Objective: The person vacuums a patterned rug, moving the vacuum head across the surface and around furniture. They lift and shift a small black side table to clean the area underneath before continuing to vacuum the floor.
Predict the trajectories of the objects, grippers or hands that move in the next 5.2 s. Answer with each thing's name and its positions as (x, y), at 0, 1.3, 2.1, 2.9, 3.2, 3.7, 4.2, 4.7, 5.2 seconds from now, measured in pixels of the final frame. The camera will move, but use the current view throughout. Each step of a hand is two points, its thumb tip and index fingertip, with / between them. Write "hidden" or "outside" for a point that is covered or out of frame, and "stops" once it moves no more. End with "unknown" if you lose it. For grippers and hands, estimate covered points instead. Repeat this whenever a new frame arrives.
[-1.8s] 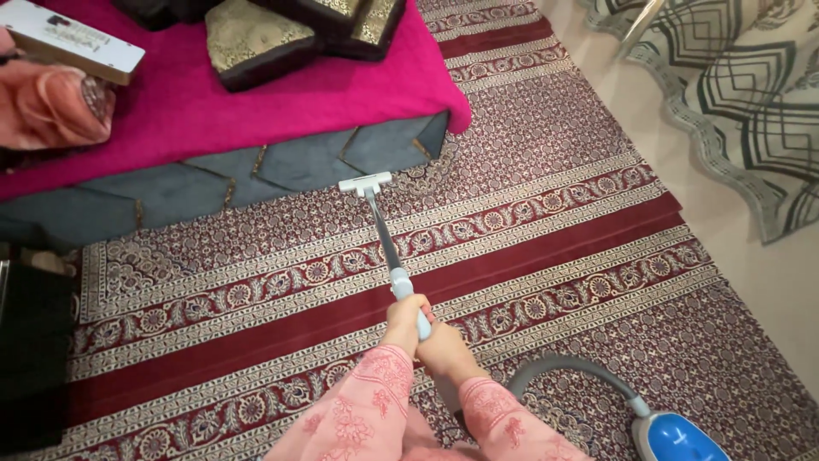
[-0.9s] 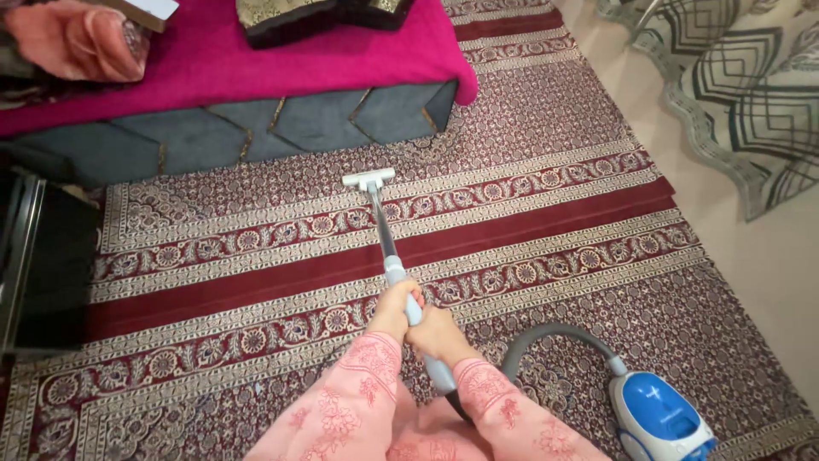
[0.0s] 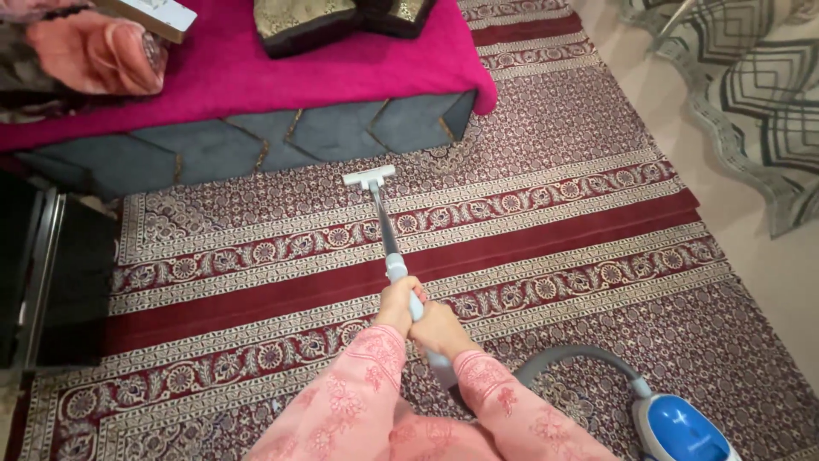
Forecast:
vacuum cleaner with metal wand and white floor head: (392, 248) (388, 273) (378, 305) (362, 236) (354, 240) (338, 290) (342, 343) (327, 319) (310, 250)
left hand: (418, 284)/(415, 289) (411, 300)/(408, 302) (407, 327)/(406, 332) (393, 268)/(391, 268) (386, 275)/(383, 275) (369, 322)/(367, 327) (375, 376)/(373, 377) (359, 361)/(356, 364) (342, 293)/(339, 296)
right hand: (407, 326)/(415, 330) (405, 356)/(407, 355) (404, 382)/(410, 382) (381, 312)/(386, 314) (367, 322)/(373, 329) (334, 377)/(365, 353) (342, 447)/(373, 420) (324, 424)/(355, 395) (312, 324)/(335, 311)

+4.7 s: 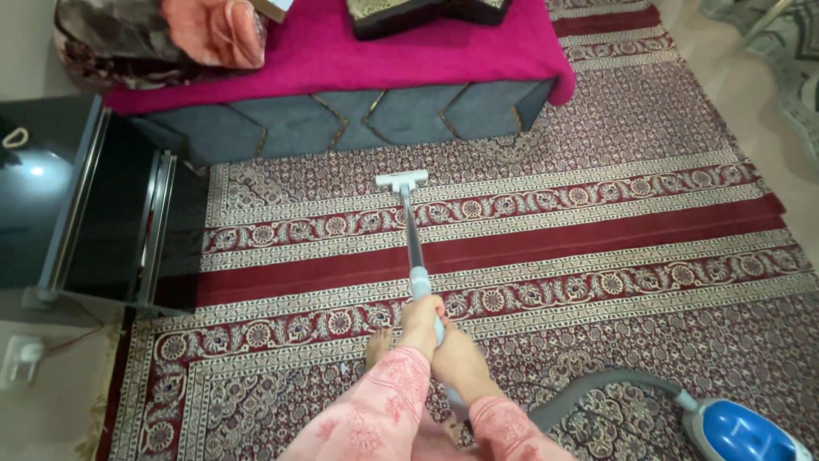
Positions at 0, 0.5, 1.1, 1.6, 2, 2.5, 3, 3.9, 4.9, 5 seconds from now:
vacuum cleaner with metal wand and white floor head: (416, 257) (395, 200) (407, 200) (404, 240) (398, 279) (393, 250) (381, 216) (362, 253) (338, 235) (333, 226)
left hand: (440, 302)/(437, 304) (420, 243)/(417, 246) (433, 245)/(431, 248) (431, 279)/(429, 283) (428, 318)/(423, 320) (424, 287)/(421, 289) (412, 260)/(409, 262) (391, 291)/(390, 296) (363, 275)/(360, 278) (357, 267)/(355, 270)
right hand: (420, 342)/(443, 325) (403, 260)/(420, 254) (405, 263)/(424, 260) (409, 317)/(429, 311) (407, 370)/(426, 360) (404, 330)/(422, 326) (388, 286)/(401, 282) (364, 336)/(377, 337) (327, 316)/(352, 303) (320, 305)/(342, 303)

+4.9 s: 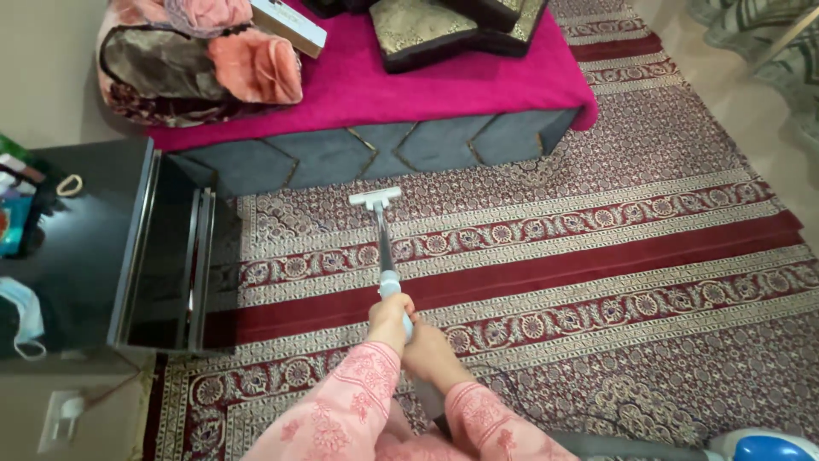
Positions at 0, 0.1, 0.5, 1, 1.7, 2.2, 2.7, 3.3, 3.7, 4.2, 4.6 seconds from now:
vacuum cleaner with metal wand and white floor head: (386, 264) (380, 255) (346, 234) (353, 254) (356, 336) (352, 325) (340, 271) (336, 274) (335, 313) (327, 357) (327, 325)
left hand: (409, 303)/(406, 306) (402, 294)/(401, 297) (357, 270)/(353, 271) (368, 286)/(363, 288) (379, 359)/(376, 359) (375, 352)/(374, 354) (368, 304)/(365, 307) (364, 308)/(361, 310) (364, 344)/(361, 346) (358, 378)/(353, 380) (355, 352)/(352, 356)
right hand: (388, 349)/(406, 334) (379, 337)/(396, 334) (313, 301)/(334, 298) (330, 331)/(344, 331) (345, 443)/(352, 444) (343, 427)/(358, 411) (336, 355)/(348, 352) (320, 356)/(334, 358) (328, 412)/(347, 402) outside (319, 428)/(339, 415)

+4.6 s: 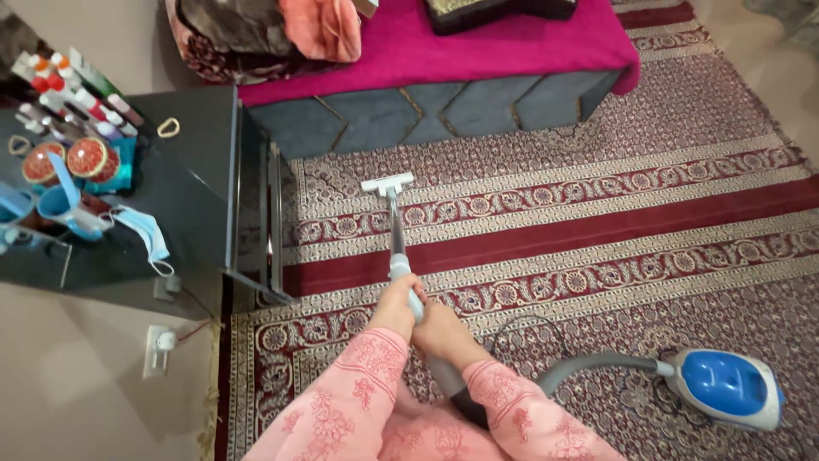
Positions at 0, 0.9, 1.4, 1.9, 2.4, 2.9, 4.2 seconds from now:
vacuum cleaner with metal wand and white floor head: (398, 247) (373, 205) (384, 254) (373, 287) (366, 238) (342, 209) (345, 304)
left hand: (417, 279)/(415, 283) (399, 247)/(394, 250) (406, 284)/(399, 285) (395, 314)/(388, 315) (390, 277)/(386, 279) (361, 253)/(358, 256) (373, 344)/(371, 350)
right hand: (405, 328)/(418, 321) (372, 275)/(385, 277) (388, 341)/(397, 334) (384, 386)/(393, 380) (370, 320)/(382, 321) (334, 283)/(350, 280) (346, 417)/(357, 403)

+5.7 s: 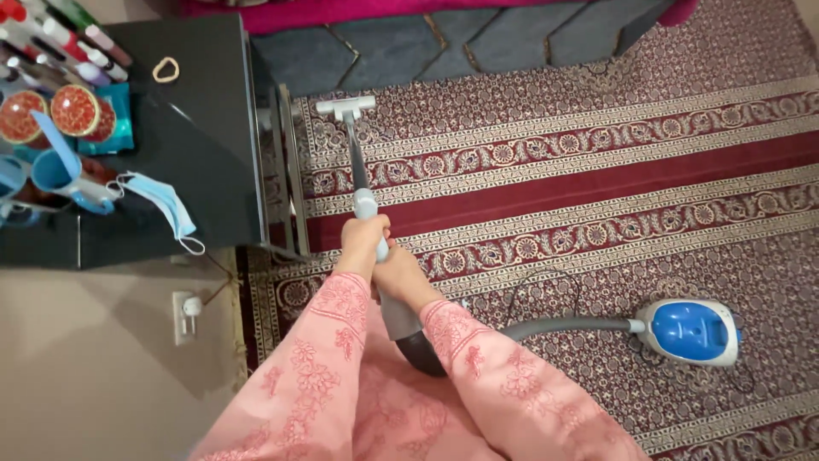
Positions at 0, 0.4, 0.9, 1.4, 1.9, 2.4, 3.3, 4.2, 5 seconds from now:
vacuum cleaner with metal wand and white floor head: (361, 182) (374, 247) (374, 273) (347, 221) (331, 186) (353, 181) (420, 200) (420, 157) (441, 151)
left hand: (385, 221)/(386, 225) (395, 278)/(395, 280) (404, 300)/(402, 304) (379, 260)/(377, 266) (358, 230)/(359, 236) (383, 221)/(383, 225) (464, 229)/(467, 237) (483, 176)/(483, 180) (491, 172)/(491, 177)
right hand: (362, 265)/(371, 268) (384, 351)/(388, 348) (402, 385)/(405, 386) (367, 327)/(373, 325) (342, 281)/(352, 269) (378, 272)/(383, 267) (510, 272)/(504, 262) (527, 183)/(509, 172) (541, 172)/(528, 167)

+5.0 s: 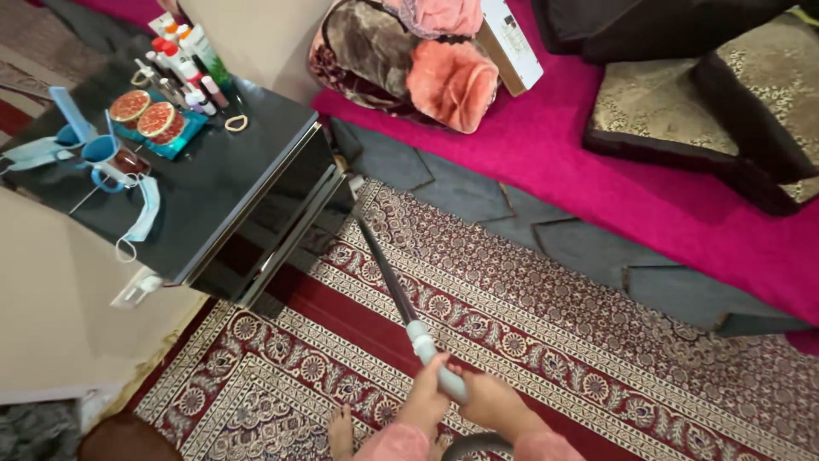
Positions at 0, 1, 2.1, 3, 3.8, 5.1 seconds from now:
vacuum cleaner with metal wand and white floor head: (402, 302) (413, 347) (429, 303) (463, 289) (538, 322) (423, 342)
left hand: (445, 354)/(444, 359) (486, 393)/(484, 400) (516, 328)/(515, 330) (529, 309)/(530, 314) (613, 320)/(611, 324) (489, 356)/(491, 357)
right hand: (460, 404)/(460, 385) (520, 454)/(518, 444) (547, 355)/(531, 338) (577, 340)/(560, 322) (680, 349)/(647, 330) (534, 399)/(522, 372)

